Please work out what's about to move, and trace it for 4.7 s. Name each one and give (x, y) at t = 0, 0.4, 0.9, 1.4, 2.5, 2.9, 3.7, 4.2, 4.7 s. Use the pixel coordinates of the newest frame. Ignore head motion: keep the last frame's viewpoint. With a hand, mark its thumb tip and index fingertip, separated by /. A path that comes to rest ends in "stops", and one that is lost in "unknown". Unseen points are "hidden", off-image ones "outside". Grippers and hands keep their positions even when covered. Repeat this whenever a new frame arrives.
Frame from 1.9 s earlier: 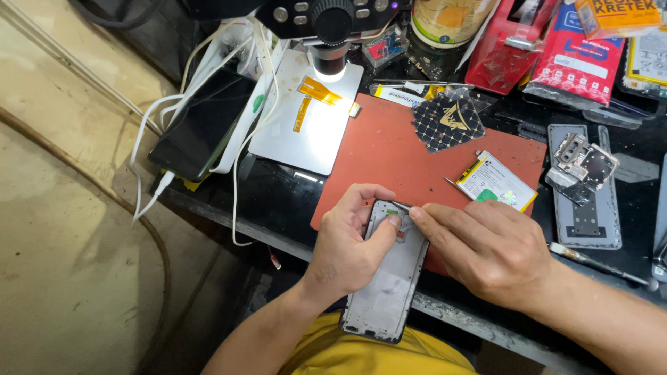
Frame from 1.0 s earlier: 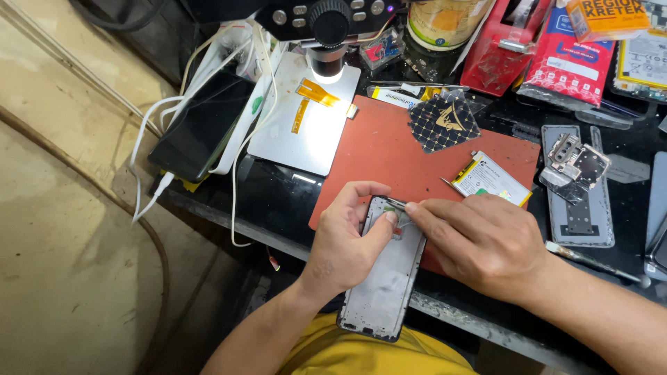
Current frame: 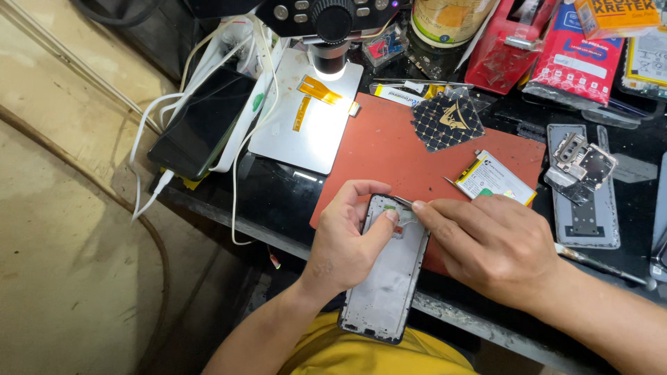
metal tweezers: (410, 204) (406, 205) (398, 207) (406, 205) (397, 203) stops
right hand: (437, 226)/(418, 205) (424, 236)/(416, 208) (423, 239)/(408, 208) (421, 235)/(413, 207) (425, 229)/(406, 205) (423, 235)/(405, 210) (414, 238)/(402, 211) (426, 227)/(404, 208) (417, 231)/(399, 207)

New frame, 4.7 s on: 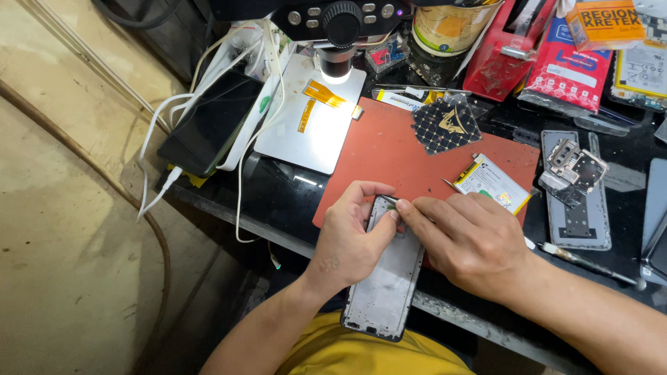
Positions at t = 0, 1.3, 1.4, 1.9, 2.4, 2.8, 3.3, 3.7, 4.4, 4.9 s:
metal tweezers: (395, 202) (391, 209) (397, 205) (389, 210) (393, 205) (394, 204) (391, 204) (389, 211) (389, 208) (451, 163)
right hand: (418, 227)/(401, 204) (413, 235)/(400, 211) (423, 230)/(404, 208) (410, 233)/(400, 213) (411, 227)/(399, 208) (416, 226)/(400, 205) (410, 229)/(398, 205) (413, 235)/(400, 214) (414, 240)/(399, 210) (460, 180)/(441, 150)

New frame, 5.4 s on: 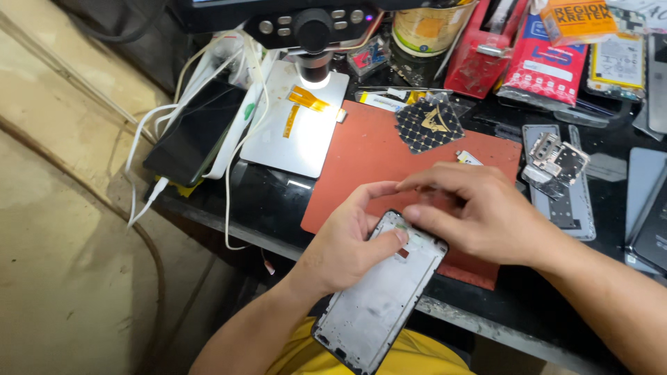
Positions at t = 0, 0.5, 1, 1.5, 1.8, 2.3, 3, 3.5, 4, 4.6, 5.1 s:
silver phone frame with black rim: (380, 289) (381, 297) (371, 297) (358, 228) (342, 240) (317, 283) (313, 296) (324, 261) (324, 262) (334, 260) (329, 259)
metal tweezers: (427, 191) (414, 250) (439, 188) (477, 188) (472, 211) (452, 241) (440, 192) (379, 223) (376, 222) (375, 220) (377, 214)
left hand: (405, 233)/(402, 190) (408, 247)/(411, 196) (398, 241)/(398, 189) (303, 164)/(314, 136) (397, 323)/(313, 171) (394, 347)/(319, 215) (406, 329)/(316, 238) (394, 284)/(330, 217) (392, 279)/(328, 214) (402, 259)/(345, 201) (400, 261)/(337, 198)
right hand: (412, 206)/(402, 186) (418, 227)/(410, 222) (453, 170)/(454, 187) (425, 207)/(416, 203) (429, 213)/(414, 205) (407, 248)/(397, 249) (423, 202)/(420, 182) (394, 244)/(381, 226) (399, 245)/(382, 226) (404, 246)/(379, 223) (392, 232)/(381, 219)

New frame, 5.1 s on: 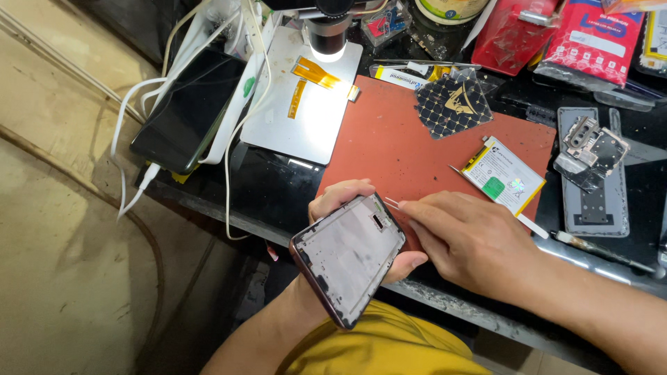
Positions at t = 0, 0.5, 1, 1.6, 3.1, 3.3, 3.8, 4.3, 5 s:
silver phone frame with black rim: (347, 257) (301, 238) (300, 237) (302, 205) (305, 196) (304, 196) (294, 204) (307, 198) (312, 198)
metal tweezers: (398, 205) (418, 207) (414, 208) (392, 202) (386, 196) (384, 196) (400, 206) (417, 200) (416, 192)
left hand: (426, 261)/(357, 189) (345, 255)/(320, 179) (344, 254)/(318, 179) (338, 216)/(340, 173) (342, 208)/(344, 164) (340, 210)/(344, 165) (331, 213)/(329, 159) (345, 208)/(345, 147) (346, 209)/(331, 146)
right hand: (415, 226)/(403, 211) (425, 220)/(414, 198) (425, 224)/(415, 205) (412, 222)/(397, 205) (407, 215)/(389, 200) (406, 217)/(388, 200) (414, 220)/(401, 194) (434, 216)/(421, 194) (432, 209)/(423, 190)

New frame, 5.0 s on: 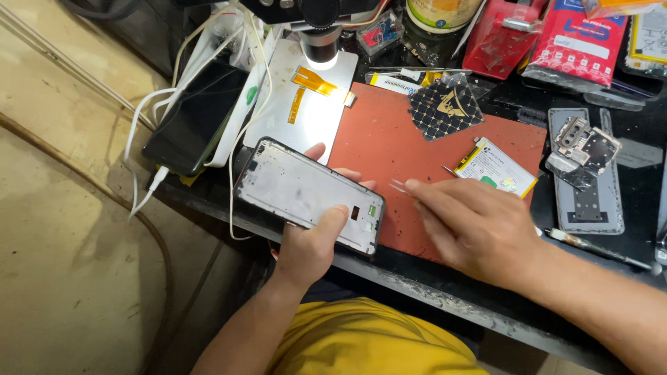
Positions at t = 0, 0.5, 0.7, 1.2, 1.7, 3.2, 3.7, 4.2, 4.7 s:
metal tweezers: (407, 191) (392, 204) (391, 204) (391, 207) (391, 203) (386, 203) (386, 202) (384, 200) (395, 198)
left hand: (341, 207)/(326, 148) (342, 203)/(331, 161) (342, 204)/(331, 161) (341, 204)/(328, 159) (341, 204)/(328, 159) (343, 207)/(336, 169) unknown
right hand: (424, 207)/(413, 188) (414, 224)/(394, 206) (411, 224)/(394, 206) (411, 223)/(396, 206) (407, 220)/(393, 204) (402, 219)/(389, 205) (403, 217)/(389, 211) (401, 213)/(387, 207) (411, 209)/(398, 206)

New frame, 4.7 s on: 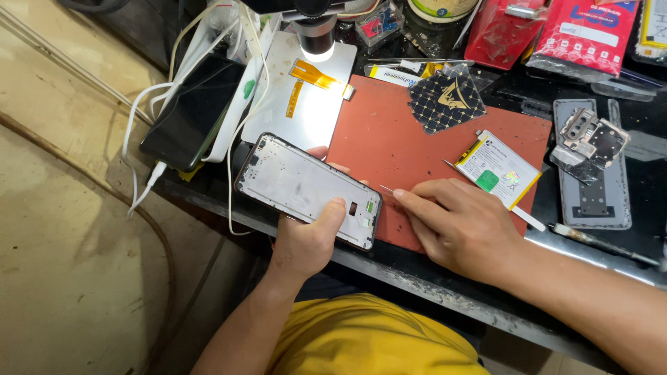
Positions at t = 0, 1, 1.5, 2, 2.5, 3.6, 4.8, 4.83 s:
silver phone frame with black rim: (307, 192) (308, 193) (309, 198) (310, 198) (307, 198) (306, 196) (327, 208) (328, 207)
metal tweezers: (393, 192) (394, 194) (389, 200) (389, 219) (388, 212) (416, 187) (390, 197) (389, 196)
left hand: (332, 201)/(318, 153) (338, 204)/(321, 153) (339, 208)/(322, 158) (336, 208)/(319, 158) (338, 208)/(323, 158) (334, 208)/(317, 153) (330, 205)/(300, 149) (330, 205)/(301, 150)
right hand: (409, 203)/(396, 200) (409, 212)/(397, 204) (409, 214)/(394, 208) (408, 233)/(395, 227) (409, 222)/(396, 219) (427, 191)/(412, 167) (412, 214)/(397, 201) (413, 215)/(396, 200)

